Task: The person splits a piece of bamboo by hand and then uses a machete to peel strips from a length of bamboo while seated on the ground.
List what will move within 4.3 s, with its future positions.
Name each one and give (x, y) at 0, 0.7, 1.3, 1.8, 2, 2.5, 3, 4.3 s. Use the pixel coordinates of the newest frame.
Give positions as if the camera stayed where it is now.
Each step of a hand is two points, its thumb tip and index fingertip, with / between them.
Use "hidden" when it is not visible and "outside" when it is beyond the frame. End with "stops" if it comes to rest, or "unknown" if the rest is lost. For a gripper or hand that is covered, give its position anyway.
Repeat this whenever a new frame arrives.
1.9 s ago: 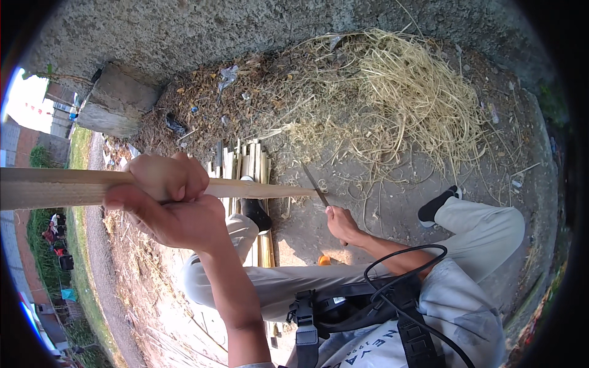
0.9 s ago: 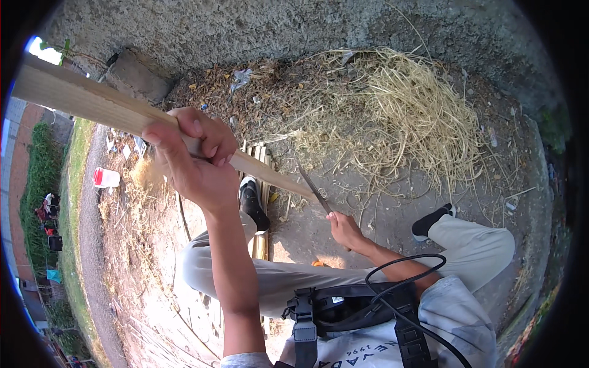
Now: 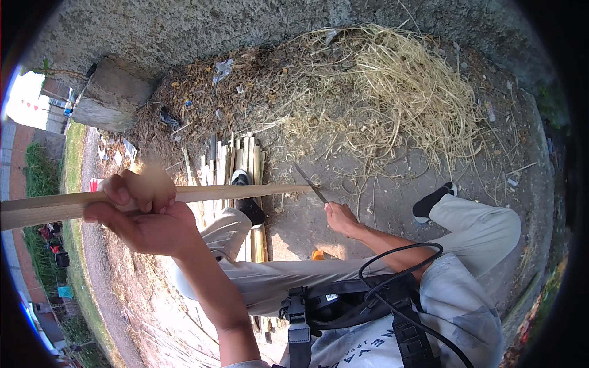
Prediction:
long flat bamboo strip: (212, 192) (199, 187) (193, 190) (192, 179) (211, 192) (166, 91) (172, 86) (171, 85)
machete with wooden handle: (314, 188) (300, 184) (326, 196) (254, 152) (283, 164) (305, 164) (304, 170) (300, 164)
left hand: (84, 216)/(122, 197) (75, 202)/(111, 183) (79, 204)/(108, 186) (103, 150)/(154, 133) (116, 132)/(172, 122) (169, 130)/(237, 119) (175, 117)/(236, 115) (175, 102)/(237, 91)
right hand: (324, 203)/(327, 206) (318, 206)/(318, 209) (333, 208)/(336, 212) (285, 181)/(279, 186) (304, 188)/(301, 194) (310, 180)/(308, 190) (306, 179)/(302, 194) (305, 178)/(301, 193)

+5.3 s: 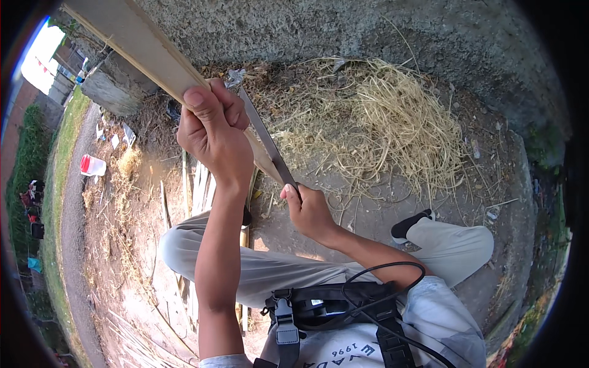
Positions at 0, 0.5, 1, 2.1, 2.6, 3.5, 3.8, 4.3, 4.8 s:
long flat bamboo strip: (258, 152) (234, 152) (241, 155) (239, 165) (228, 172) (236, 185) (230, 184) (231, 183) (240, 184)
machete with wooden handle: (273, 152) (267, 161) (264, 153) (264, 169) (277, 180) (293, 192) (277, 182) (299, 197) (302, 199)
left hand: (184, 90)/(226, 95) (158, 109)/(198, 105) (168, 116)/(210, 110) (126, 167)/(178, 154) (109, 181)/(158, 162) (122, 207)/(174, 191) (108, 211)/(159, 198) (113, 205)/(165, 198) (118, 212)/(171, 207)
right hand: (290, 190)/(289, 198) (287, 187)/(287, 197) (282, 179)/(280, 189) (284, 203)/(286, 209) (290, 206)/(293, 214) (302, 207)/(304, 216) (287, 208)/(290, 215) (307, 210)/(309, 215) (308, 213)/(311, 221)

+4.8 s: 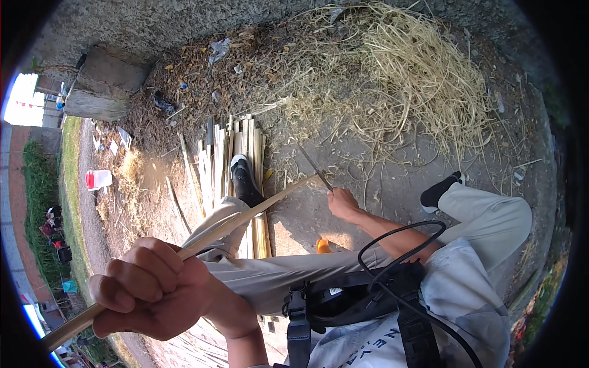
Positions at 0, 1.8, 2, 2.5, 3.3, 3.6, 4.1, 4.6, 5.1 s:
long flat bamboo strip: (223, 229) (230, 222) (228, 228) (226, 222) (146, 215) (145, 222) (141, 237) (145, 239) (154, 236)
machete with wooden handle: (318, 172) (302, 169) (305, 173) (292, 167) (332, 151) (331, 182) (341, 182) (338, 151) (337, 163)
left hand: (93, 325)/(138, 307) (82, 311)/(133, 317) (91, 339)/(134, 329) (90, 315)/(132, 316) (95, 213)/(84, 208) (98, 225)/(87, 211) (88, 261)/(79, 248) (90, 280)/(85, 272) (89, 259)/(103, 256)
right hand: (326, 188)/(331, 196) (310, 189)/(316, 194) (318, 197)/(322, 197) (312, 192)/(316, 195) (343, 168)/(353, 175) (345, 192)/(356, 204) (355, 193)/(366, 207) (348, 168)/(351, 179) (348, 174)/(352, 183)

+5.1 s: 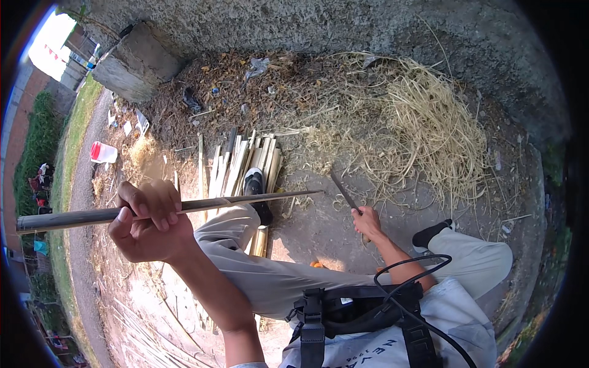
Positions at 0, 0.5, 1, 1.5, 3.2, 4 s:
long flat bamboo strip: (202, 204) (201, 196) (234, 200) (268, 212) (265, 217) (263, 216)
machete with wooden handle: (346, 195) (343, 202) (341, 208) (338, 210) (334, 213) (335, 214)
left hand: (120, 206)/(138, 208) (118, 185)/(138, 193) (137, 204)/(173, 210) (162, 243)/(216, 243) (168, 266)/(202, 255) (168, 265)/(199, 255)
right hand: (354, 207)/(356, 215) (353, 214)/(351, 222) (349, 221)/(348, 227) (346, 222)/(344, 229) (339, 227)/(337, 231) (340, 227)/(339, 231)

